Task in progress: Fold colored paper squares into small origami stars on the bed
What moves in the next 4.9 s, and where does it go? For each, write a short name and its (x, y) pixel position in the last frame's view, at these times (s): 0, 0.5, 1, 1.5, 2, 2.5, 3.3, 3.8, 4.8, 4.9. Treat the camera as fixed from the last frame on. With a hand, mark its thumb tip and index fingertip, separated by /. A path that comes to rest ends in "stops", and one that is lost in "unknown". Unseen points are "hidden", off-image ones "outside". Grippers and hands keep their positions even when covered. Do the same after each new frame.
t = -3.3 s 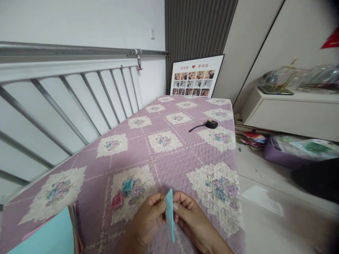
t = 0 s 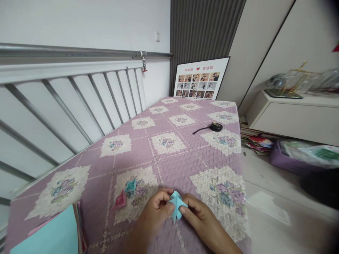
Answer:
light blue origami paper: (176, 205) (178, 200) (180, 193) (180, 196) (181, 196) (178, 194) (178, 199) (175, 204) (179, 205) (178, 202)
left hand: (175, 204)/(171, 207) (173, 198)/(173, 194) (177, 199)/(175, 197) (176, 198)/(175, 194) (175, 198)/(176, 196) (176, 199)/(175, 201) (171, 208)/(173, 202) (169, 203)/(167, 206) (178, 204)/(177, 197) (181, 207)/(181, 203)
right hand: (178, 205)/(183, 217) (179, 204)/(178, 211) (179, 200)/(178, 203) (174, 204)/(169, 195) (176, 200)/(170, 196) (176, 199)/(174, 201) (179, 199)/(176, 205) (175, 203)/(175, 210) (181, 194)/(183, 203) (182, 192)/(183, 201)

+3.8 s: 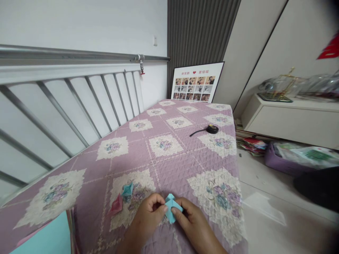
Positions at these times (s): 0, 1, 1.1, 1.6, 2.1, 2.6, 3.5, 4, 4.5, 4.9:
light blue origami paper: (172, 207) (176, 208) (175, 205) (177, 206) (173, 211) (168, 202) (169, 198) (169, 199) (174, 206) (173, 208)
left hand: (166, 207)/(164, 209) (175, 207)/(174, 200) (178, 210)/(178, 206) (177, 215)/(181, 213) (170, 202)/(170, 207) (163, 194)/(162, 201) (173, 203)/(174, 204) (173, 204)/(174, 206) (175, 210)/(178, 211) (168, 203)/(167, 205)
right hand: (172, 207)/(172, 213) (177, 197)/(179, 206) (179, 195)/(179, 204) (180, 193)/(181, 204) (172, 196)/(175, 206) (172, 196)/(175, 206) (172, 200)/(174, 198) (173, 201)/(177, 203) (173, 201)/(174, 206) (171, 202)/(173, 208)

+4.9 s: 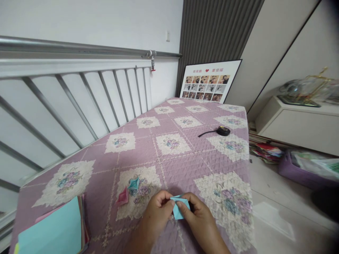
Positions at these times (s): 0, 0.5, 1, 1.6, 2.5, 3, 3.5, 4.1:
light blue origami paper: (179, 207) (178, 207) (180, 205) (176, 203) (173, 199) (176, 199) (180, 197) (180, 201)
left hand: (174, 202)/(173, 204) (172, 200)/(171, 204) (175, 201)/(173, 205) (174, 196)/(172, 203) (170, 190)/(169, 198) (171, 192)/(169, 202) (179, 203)/(179, 204) (174, 198)/(173, 198)
right hand: (178, 201)/(180, 207) (177, 202)/(178, 210) (180, 201)/(179, 206) (179, 205)/(170, 201) (179, 209)/(167, 194) (176, 199)/(174, 205) (178, 198)/(179, 206) (179, 199)/(181, 208)

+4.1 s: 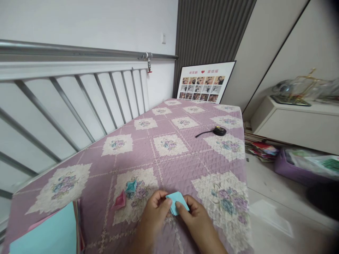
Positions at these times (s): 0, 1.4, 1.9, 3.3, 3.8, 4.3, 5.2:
light blue origami paper: (177, 202) (175, 200) (173, 206) outside outside outside outside
left hand: (172, 200)/(171, 200) (175, 203)/(175, 203) (166, 208)/(170, 200) outside outside outside outside
right hand: (176, 201)/(178, 210) (175, 199)/(173, 202) (175, 209)/(174, 214) outside outside outside outside

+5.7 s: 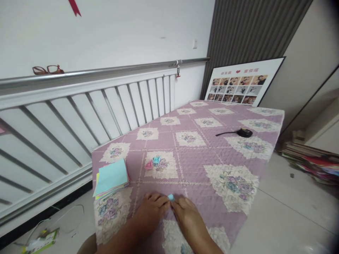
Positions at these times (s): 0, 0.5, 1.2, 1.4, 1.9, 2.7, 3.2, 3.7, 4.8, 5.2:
light blue origami paper: (171, 198) (171, 201) (169, 199) (170, 194) (173, 178) (176, 169) stops
left hand: (165, 212)/(171, 205) (159, 208)/(167, 203) (165, 201)/(165, 201) (165, 195)/(165, 197) (171, 176)/(173, 174) (174, 166)/(176, 169) (176, 167)/(175, 172) (175, 166)/(176, 172) (175, 166)/(174, 172) (174, 165)/(173, 171)
right hand: (174, 208)/(169, 204) (178, 212)/(175, 207) (174, 202)/(173, 202) (174, 196)/(174, 200) (177, 178)/(177, 184) (177, 169)/(179, 176) (180, 164)/(179, 172) (179, 165)/(178, 171) (179, 169)/(178, 171) (178, 171)/(174, 171)

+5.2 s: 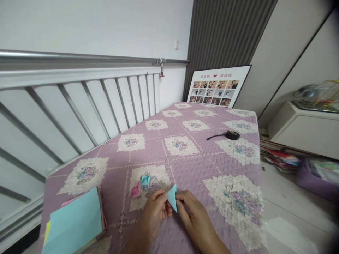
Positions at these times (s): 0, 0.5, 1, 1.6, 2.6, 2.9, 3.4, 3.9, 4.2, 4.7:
light blue origami paper: (173, 198) (177, 201) (178, 204) (176, 199) (178, 199) (178, 200) (180, 201) (177, 202) (177, 204) (179, 205)
left hand: (170, 192)/(169, 200) (174, 197)/(174, 190) (174, 202)/(177, 202) (176, 199)/(172, 192) (180, 204)/(180, 208) (180, 205)/(178, 210) (180, 205)/(179, 211) (181, 204)/(179, 206) (177, 206)/(175, 209) (175, 200)/(175, 202)
right hand: (177, 202)/(171, 202) (176, 206)/(177, 210) (179, 204)/(182, 212) (178, 199)/(182, 205) (181, 192)/(181, 199) (181, 193)/(181, 200) (184, 191)/(185, 200) (179, 193)/(182, 202) (180, 193)/(182, 202) (181, 193)/(181, 198)

